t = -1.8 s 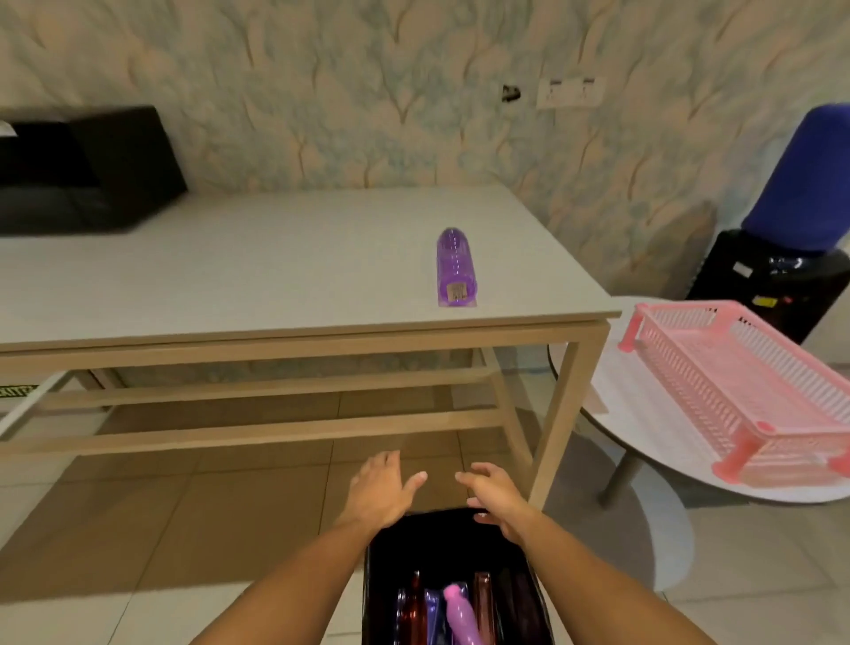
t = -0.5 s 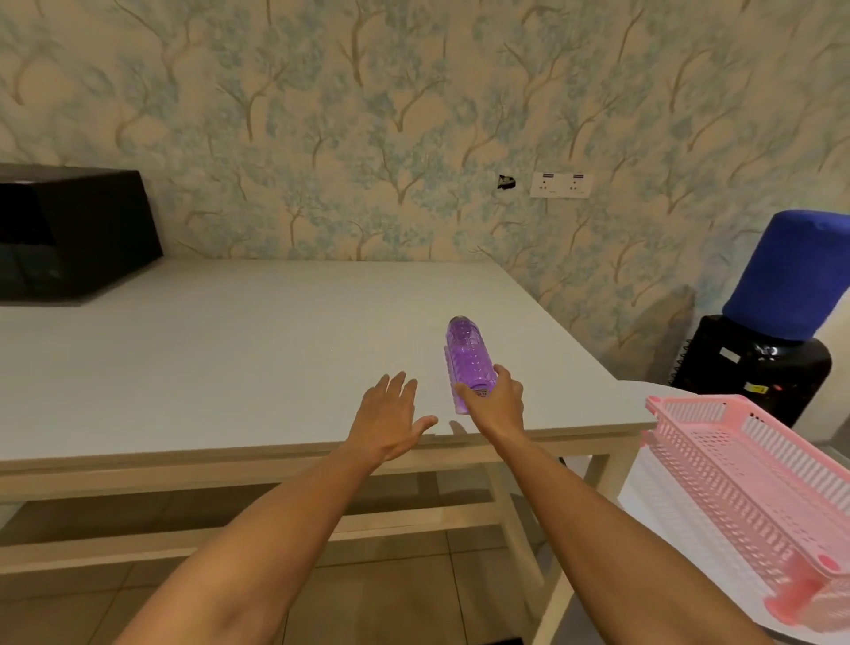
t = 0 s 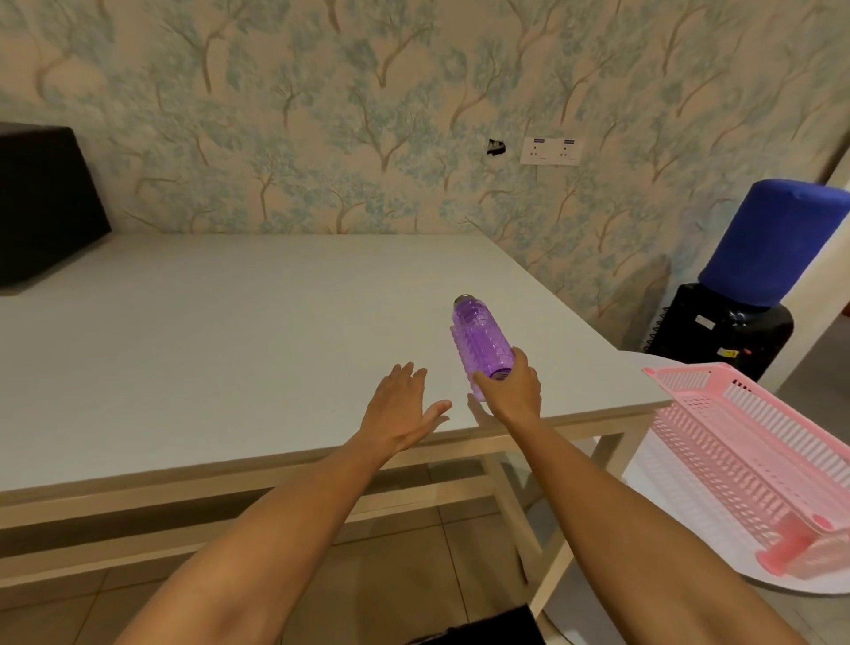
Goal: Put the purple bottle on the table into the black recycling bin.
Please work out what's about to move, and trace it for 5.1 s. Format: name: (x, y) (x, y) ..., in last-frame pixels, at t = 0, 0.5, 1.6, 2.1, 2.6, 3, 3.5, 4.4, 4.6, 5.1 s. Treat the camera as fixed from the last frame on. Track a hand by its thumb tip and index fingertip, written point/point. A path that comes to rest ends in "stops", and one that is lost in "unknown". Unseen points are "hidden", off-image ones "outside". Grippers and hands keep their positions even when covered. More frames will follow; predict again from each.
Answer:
purple translucent bottle: (482, 338) (506, 376) (595, 627) outside outside outside outside outside stops
left hand: (451, 401)/(424, 367) (496, 405)/(459, 372) outside/(580, 630) outside outside outside outside outside outside outside
right hand: (473, 374)/(508, 351) (515, 419)/(549, 392) outside outside outside outside outside outside outside outside

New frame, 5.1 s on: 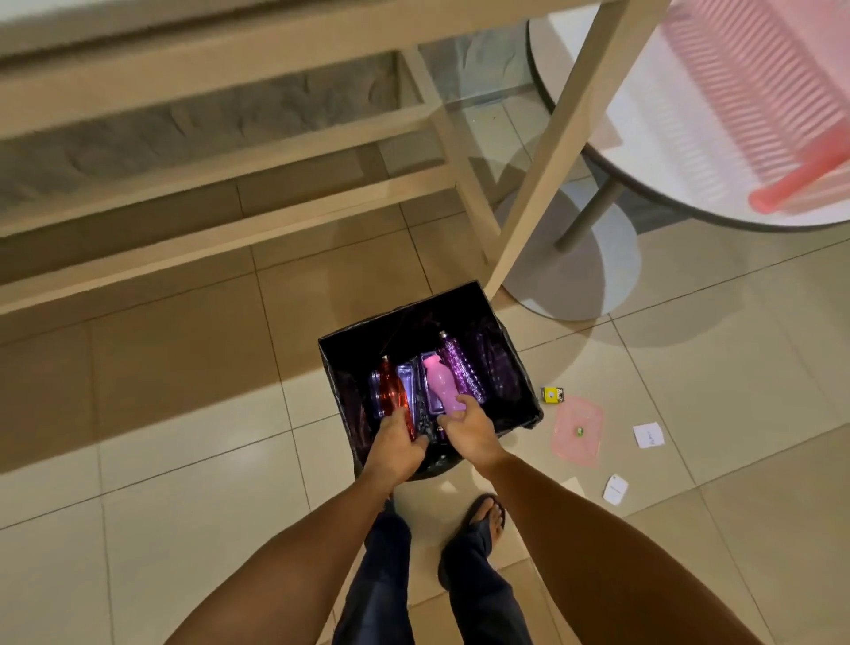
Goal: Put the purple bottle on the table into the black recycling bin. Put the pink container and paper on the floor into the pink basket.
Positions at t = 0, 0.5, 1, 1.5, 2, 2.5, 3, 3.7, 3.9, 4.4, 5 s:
left hand: (427, 438)/(406, 408) (414, 461)/(400, 429) (442, 504)/(433, 452) (518, 626)/(502, 571) outside outside/(710, 643) (758, 592)/(732, 529) outside/(848, 483) outside outside outside/(826, 644)
right hand: (448, 420)/(458, 399) (470, 450)/(488, 426) (504, 521)/(522, 498) outside outside outside outside outside outside outside outside

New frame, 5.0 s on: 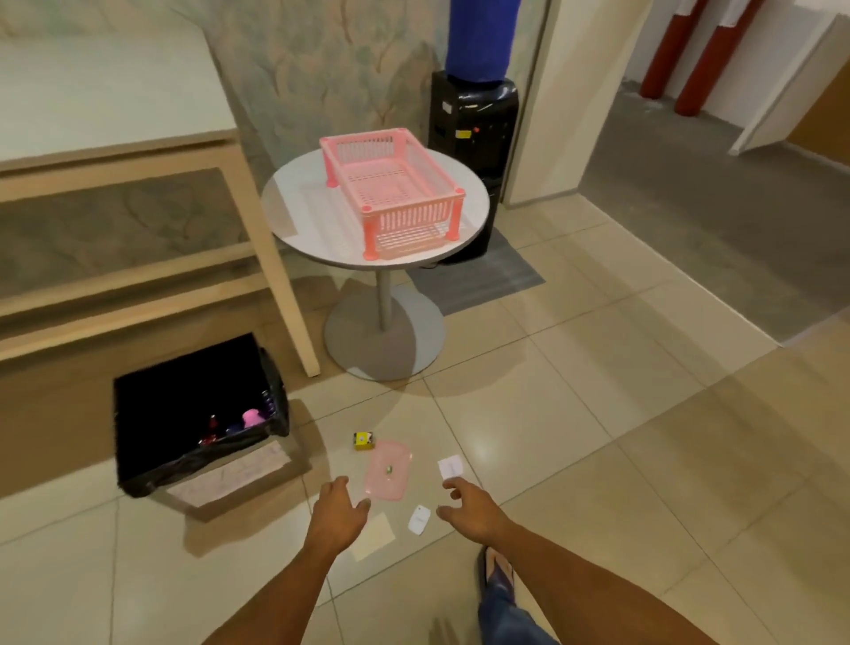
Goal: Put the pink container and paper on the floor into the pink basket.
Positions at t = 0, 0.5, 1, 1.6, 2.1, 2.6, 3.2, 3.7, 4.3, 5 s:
beige paper sheet: (371, 536) (371, 536) (371, 536) (371, 536) (371, 536) (370, 532) (360, 512) (353, 511) stops
left hand: (368, 500)/(345, 479) (401, 488)/(376, 479) (400, 481)/(377, 471) (377, 514)/(356, 495) (386, 537)/(366, 513) (386, 530)/(366, 522) (370, 513)/(352, 513) (356, 505)/(342, 508) (358, 507)/(340, 508) (354, 507)/(335, 511)
right hand: (438, 510)/(445, 486) (487, 444)/(482, 427) (469, 440)/(461, 424) (423, 454)/(417, 441) (401, 471)/(401, 447) (399, 481)/(395, 441) (395, 479)/(406, 443) (400, 486)/(404, 445) (410, 492)/(372, 469) (391, 491)/(373, 470)

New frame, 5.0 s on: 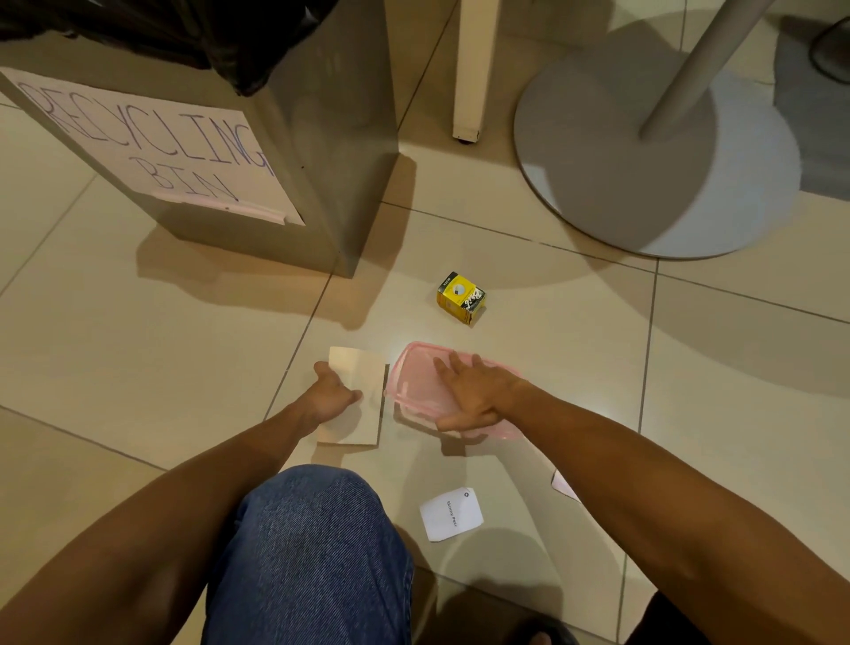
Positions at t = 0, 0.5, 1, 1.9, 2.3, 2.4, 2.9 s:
pink plastic container lid: (456, 392) (481, 348) (563, 303) hidden hidden hidden hidden
beige paper sheet: (352, 395) (375, 348) (409, 269) hidden hidden hidden hidden
left hand: (359, 392)/(330, 371) (382, 343)/(365, 319) (399, 263)/(390, 257) unknown
right hand: (438, 424)/(439, 359) (514, 325)/(501, 332) (622, 304)/(605, 294) unknown

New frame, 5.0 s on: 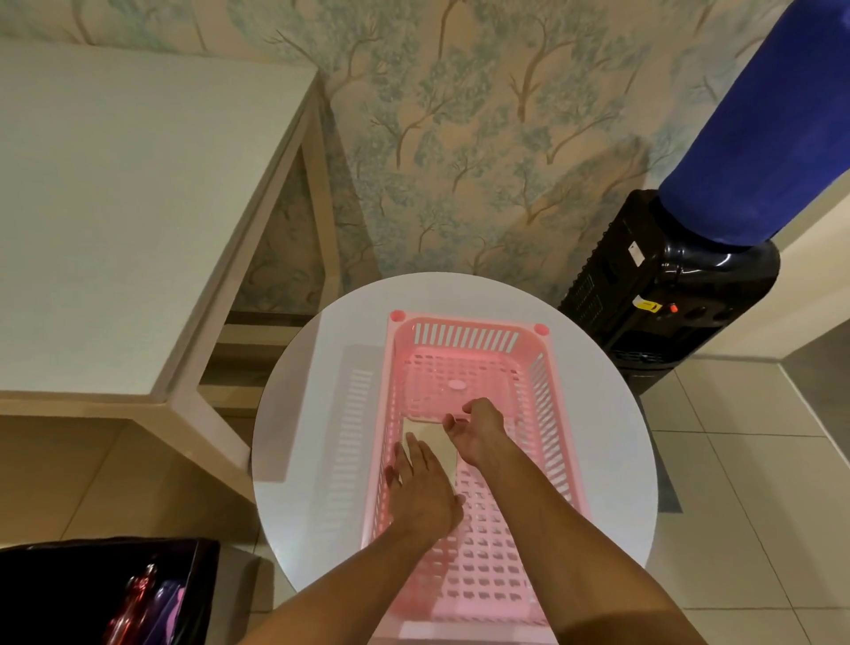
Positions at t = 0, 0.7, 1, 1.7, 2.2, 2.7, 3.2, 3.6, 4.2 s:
left hand: (456, 490)/(417, 440) (468, 470)/(436, 451) (498, 519)/(444, 474) outside outside outside outside outside outside
right hand: (461, 414)/(461, 409) (475, 426)/(474, 422) (527, 477)/(520, 463) outside outside outside outside outside outside

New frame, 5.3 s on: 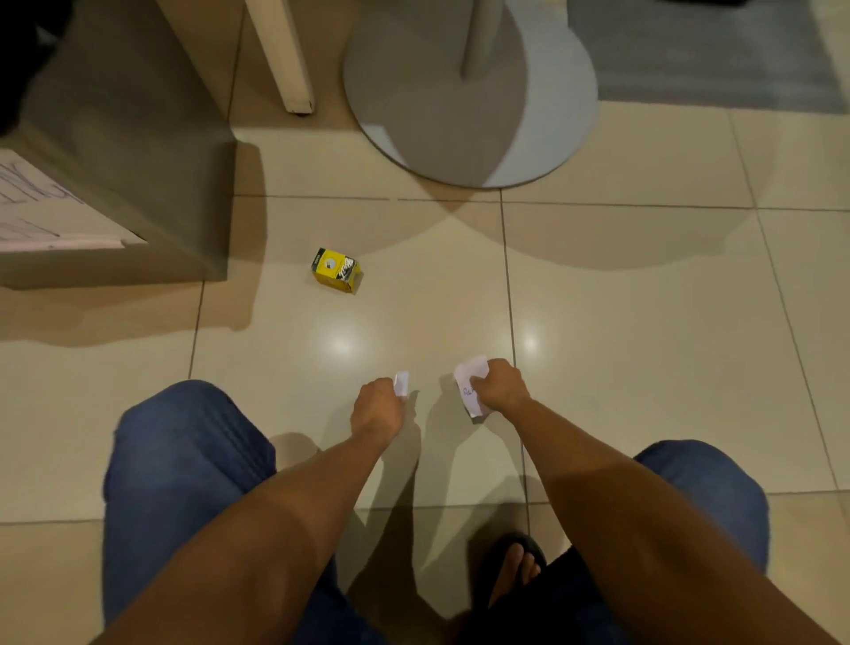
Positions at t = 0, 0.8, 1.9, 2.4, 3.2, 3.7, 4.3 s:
white tag with hole: (400, 384) (439, 244) hidden hidden hidden hidden hidden
white note with blue writing: (471, 384) (541, 273) hidden hidden hidden hidden hidden
left hand: (398, 387)/(397, 406) (451, 252)/(427, 251) unknown
right hand: (475, 378)/(482, 372) (559, 280)/(551, 268) unknown

